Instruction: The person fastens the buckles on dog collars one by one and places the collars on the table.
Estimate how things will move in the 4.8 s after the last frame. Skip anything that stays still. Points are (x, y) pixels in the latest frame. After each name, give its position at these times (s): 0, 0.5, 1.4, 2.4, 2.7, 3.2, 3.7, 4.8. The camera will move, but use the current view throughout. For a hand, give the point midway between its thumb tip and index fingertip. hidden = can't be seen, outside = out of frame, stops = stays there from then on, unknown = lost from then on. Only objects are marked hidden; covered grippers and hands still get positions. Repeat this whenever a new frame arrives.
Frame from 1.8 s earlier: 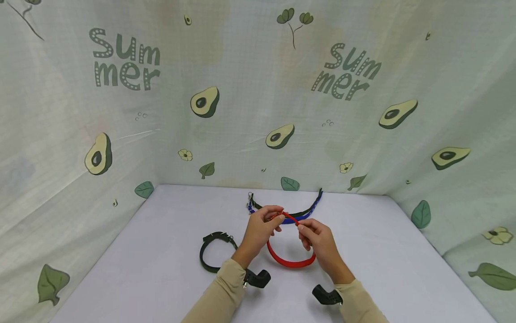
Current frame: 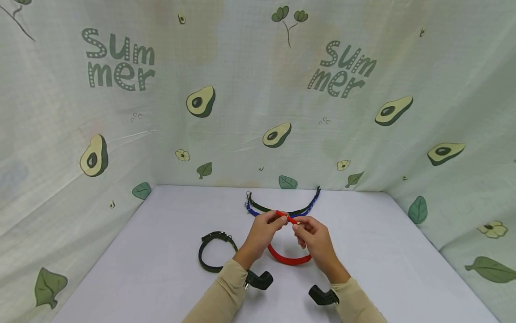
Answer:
left hand: (290, 218) (289, 216) (284, 210) (297, 226) (299, 226) (301, 228) (300, 226) (301, 220)
right hand: (295, 227) (292, 225) (292, 229) (300, 223) (304, 220) (305, 216) (305, 213) (316, 215)

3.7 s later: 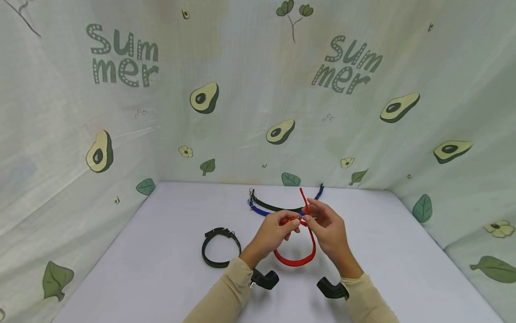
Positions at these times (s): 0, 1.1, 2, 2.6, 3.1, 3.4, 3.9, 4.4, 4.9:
red dog collar: (296, 239) (299, 234) (294, 234) (297, 240) (303, 245) (307, 241) (303, 237) (302, 233) (304, 232)
left hand: (303, 223) (304, 217) (303, 216) (300, 218) (302, 221) (297, 216) (287, 210) (305, 220) (306, 217)
right hand: (309, 211) (319, 212) (312, 216) (302, 221) (303, 224) (308, 221) (306, 219) (309, 215) (310, 211)

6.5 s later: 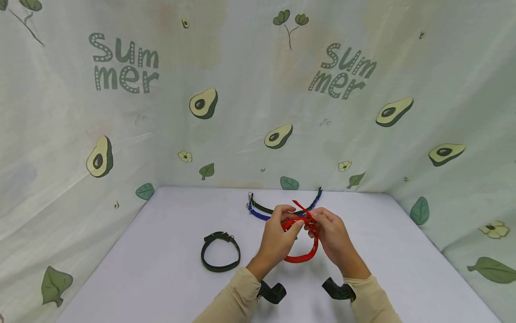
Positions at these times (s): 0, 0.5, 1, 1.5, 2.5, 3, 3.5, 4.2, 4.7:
red dog collar: (302, 234) (301, 237) (298, 233) (296, 230) (295, 232) (294, 233) (293, 236) (291, 240) (284, 239)
left hand: (302, 219) (302, 218) (304, 224) (301, 222) (302, 223) (302, 222) (303, 224) (302, 223) (290, 217)
right hand: (312, 217) (313, 213) (314, 212) (312, 214) (315, 216) (313, 219) (312, 224) (308, 224) (297, 224)

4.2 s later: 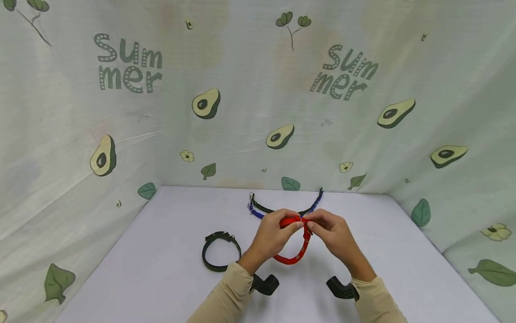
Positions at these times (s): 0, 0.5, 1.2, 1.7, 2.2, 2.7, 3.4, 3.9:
red dog collar: (292, 240) (285, 239) (283, 246) (284, 250) (277, 250) (268, 246) (263, 250) (260, 253)
left hand: (303, 223) (291, 217) (283, 224) (282, 231) (269, 235) (258, 232) (254, 236) (250, 235)
right hand: (309, 224) (298, 224) (291, 230) (288, 230) (286, 236) (285, 249) (281, 253) (276, 254)

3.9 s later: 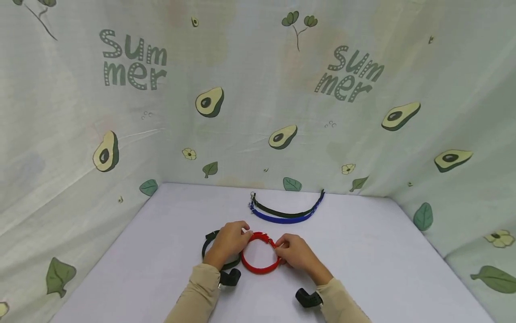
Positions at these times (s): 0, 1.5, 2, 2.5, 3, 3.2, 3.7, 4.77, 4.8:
blue dog collar: (286, 220) (286, 220) (285, 219) (290, 220) (290, 222) (292, 222) (297, 227) (307, 234) (307, 235)
left hand: (251, 235) (264, 226) (263, 218) (260, 220) (260, 219) (262, 217) (265, 215) stops
right hand: (277, 254) (313, 217) (309, 218) (314, 221) (314, 223) (316, 223) (320, 225) (357, 225) (356, 225)

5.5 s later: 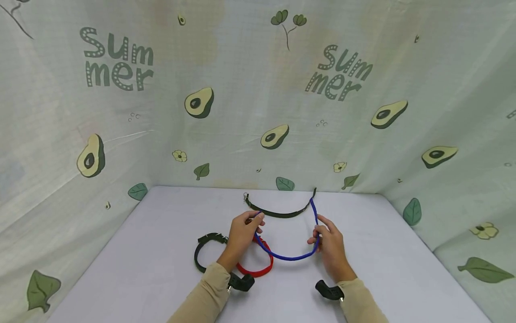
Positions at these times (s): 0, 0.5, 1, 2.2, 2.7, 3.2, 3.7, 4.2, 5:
blue dog collar: (290, 243) (287, 244) (283, 247) (278, 251) (278, 252) (279, 253) (278, 253) (279, 254) (284, 247)
left hand: (264, 216) (265, 214) (263, 214) (271, 218) (274, 221) (277, 223) (277, 224) (282, 230) (288, 229)
right hand: (321, 223) (312, 222) (302, 229) (289, 233) (287, 235) (287, 235) (287, 234) (286, 234) (289, 230)

